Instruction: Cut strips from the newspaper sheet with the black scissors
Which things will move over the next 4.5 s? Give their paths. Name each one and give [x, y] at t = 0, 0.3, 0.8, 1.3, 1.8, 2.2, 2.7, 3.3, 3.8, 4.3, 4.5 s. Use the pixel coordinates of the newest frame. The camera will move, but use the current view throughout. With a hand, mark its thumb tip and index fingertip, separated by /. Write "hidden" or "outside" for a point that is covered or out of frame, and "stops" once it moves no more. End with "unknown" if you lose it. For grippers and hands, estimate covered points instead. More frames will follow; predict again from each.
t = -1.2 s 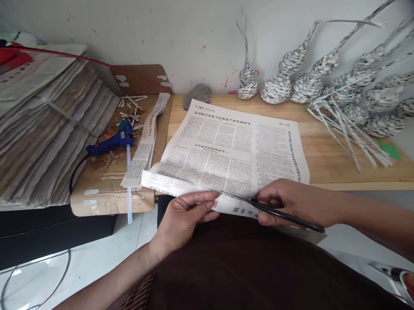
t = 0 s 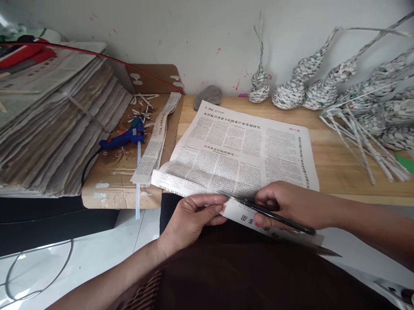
black scissors: [265, 212] [259, 208] [257, 204] [257, 202] [253, 200] [246, 197] [245, 197] [233, 192] [232, 191] [219, 188] [217, 188]
large newspaper sheet: [243, 153] [242, 153] [240, 151] [239, 151] [238, 148] [236, 147] [234, 148] [227, 147] [230, 146] [227, 148] [226, 147]
folded newspaper strip with red print: [236, 212] [234, 211] [233, 207] [227, 201] [224, 200] [223, 200] [221, 202] [211, 199] [213, 205] [210, 211] [209, 212]
left hand: [226, 205]/[226, 199] [225, 205]/[225, 199] [219, 199]/[220, 193] [198, 187]/[196, 185] [196, 186]/[194, 185] [198, 188]/[199, 187] [197, 188]/[197, 186] [193, 186]/[194, 184] [178, 184]/[178, 180] [175, 188]/[176, 182] [174, 188]/[175, 181]
right hand: [251, 225]/[272, 219] [245, 219]/[267, 213] [248, 217]/[266, 212] [241, 214]/[258, 210] [236, 214]/[258, 210] [228, 213]/[255, 203] [231, 212]/[252, 204] [215, 208]/[241, 198] [213, 209]/[234, 202] [196, 204]/[222, 199] [194, 204]/[221, 199]

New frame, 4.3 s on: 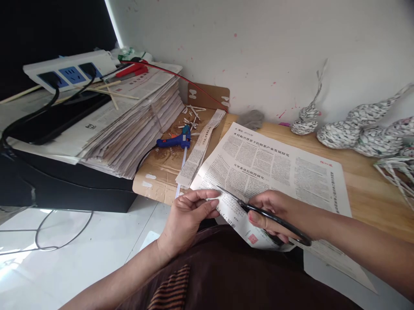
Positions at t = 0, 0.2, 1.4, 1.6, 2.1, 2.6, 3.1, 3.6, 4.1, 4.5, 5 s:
black scissors: [264, 214] [263, 214] [254, 211] [254, 211] [248, 205] [248, 206] [244, 204] [240, 201] [234, 196] [229, 197] [329, 178]
large newspaper sheet: [278, 178] [279, 177] [275, 176] [275, 175] [274, 175] [273, 174] [273, 173] [273, 172] [273, 170] [273, 171] [269, 182]
left hand: [219, 201]/[218, 194] [219, 200]/[217, 193] [218, 202]/[216, 191] [217, 200]/[215, 190] [215, 200]/[215, 191] [213, 197]/[211, 189] [215, 198]/[213, 190] [213, 196]/[211, 188] [212, 196]/[210, 188] [213, 201]/[212, 193] [221, 210]/[224, 200]
right hand: [243, 223]/[261, 225] [242, 222]/[261, 225] [231, 219]/[251, 224] [233, 220]/[255, 222] [229, 216]/[253, 213] [226, 216]/[248, 216] [221, 212]/[247, 211] [220, 211]/[246, 208] [212, 204]/[238, 203] [211, 207]/[235, 204] [323, 183]/[339, 191]

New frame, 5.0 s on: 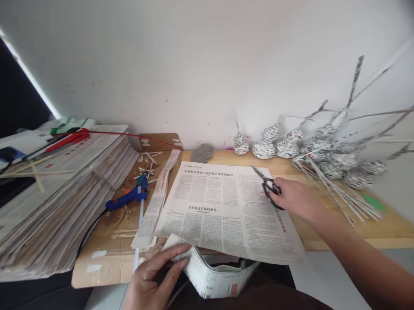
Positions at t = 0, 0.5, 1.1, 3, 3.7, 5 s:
black scissors: [268, 185] [266, 180] [261, 168] [278, 183] [272, 179] [283, 183]
large newspaper sheet: [228, 207] [228, 207] [228, 207] [234, 184] [235, 168] [240, 170]
folded newspaper strip with red print: [219, 281] [225, 255] [228, 259] [229, 248] [228, 244] [213, 246]
left hand: [184, 261]/[187, 246] [194, 254]/[200, 239] [202, 249]/[214, 240] [208, 234]/[222, 229] [204, 228]/[215, 223] [169, 218]/[165, 210]
right hand: [264, 192]/[276, 194] [269, 188]/[272, 184] [261, 170]/[263, 166] [269, 155]/[269, 154] [271, 177]/[268, 175] [252, 191]/[242, 188]

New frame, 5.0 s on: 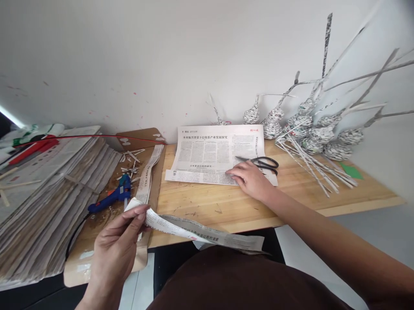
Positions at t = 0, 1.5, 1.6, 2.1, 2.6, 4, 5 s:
black scissors: [260, 164] [260, 164] [260, 164] [260, 164] [260, 164] [262, 242] [256, 232]
folded newspaper strip with red print: [194, 232] [197, 197] [190, 190] [175, 191] [188, 182] [189, 178] [191, 180]
left hand: [146, 213]/[144, 206] [187, 171]/[182, 158] [179, 169]/[174, 157] [162, 163]/[161, 167] [200, 185]/[200, 186] [203, 187]/[208, 188] [210, 192]/[214, 192]
right hand: [235, 176]/[226, 175] [212, 213]/[212, 218] [211, 222]/[211, 201] [219, 217]/[227, 234] [219, 207]/[221, 220] [255, 251]/[263, 256] [251, 215]/[241, 247]

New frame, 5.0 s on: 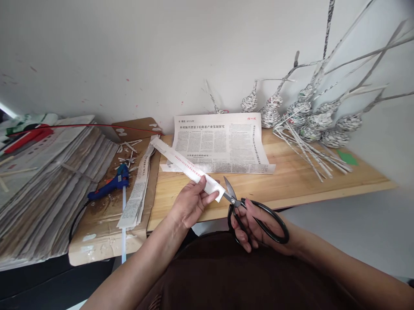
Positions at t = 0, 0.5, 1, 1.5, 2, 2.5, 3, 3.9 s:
black scissors: [249, 214] [250, 215] [253, 215] [256, 219] [257, 216] [257, 218] [263, 221] [259, 218]
folded newspaper strip with red print: [188, 167] [189, 167] [191, 168] [197, 168] [201, 173] [201, 174] [202, 178] [219, 193]
left hand: [206, 179]/[210, 179] [212, 182]/[213, 181] [219, 187]/[218, 184] [216, 182]/[217, 179] [219, 186]/[223, 184] [219, 188]/[222, 186] [211, 181]/[216, 180] [217, 185]/[220, 186]
right hand: [244, 197]/[235, 228] [247, 198]/[236, 234] [251, 196]/[236, 231] [251, 204]/[252, 236] [254, 196]/[246, 234] [255, 199]/[247, 236] [253, 203]/[250, 239] [248, 206]/[245, 241]

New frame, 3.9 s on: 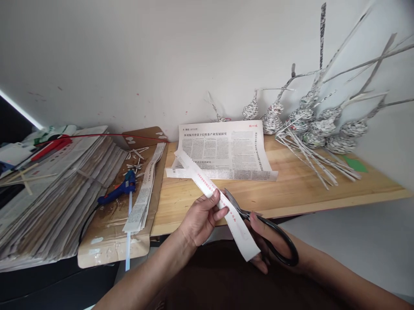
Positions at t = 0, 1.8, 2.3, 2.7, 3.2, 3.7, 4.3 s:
folded newspaper strip with red print: [220, 200] [226, 211] [227, 215] [229, 216] [229, 215] [231, 222] [228, 221]
left hand: [218, 192]/[221, 192] [218, 193]/[222, 194] [211, 187]/[221, 190] [217, 191]/[221, 194] [208, 187]/[215, 188] [222, 197]/[222, 197] [210, 188]/[214, 191]

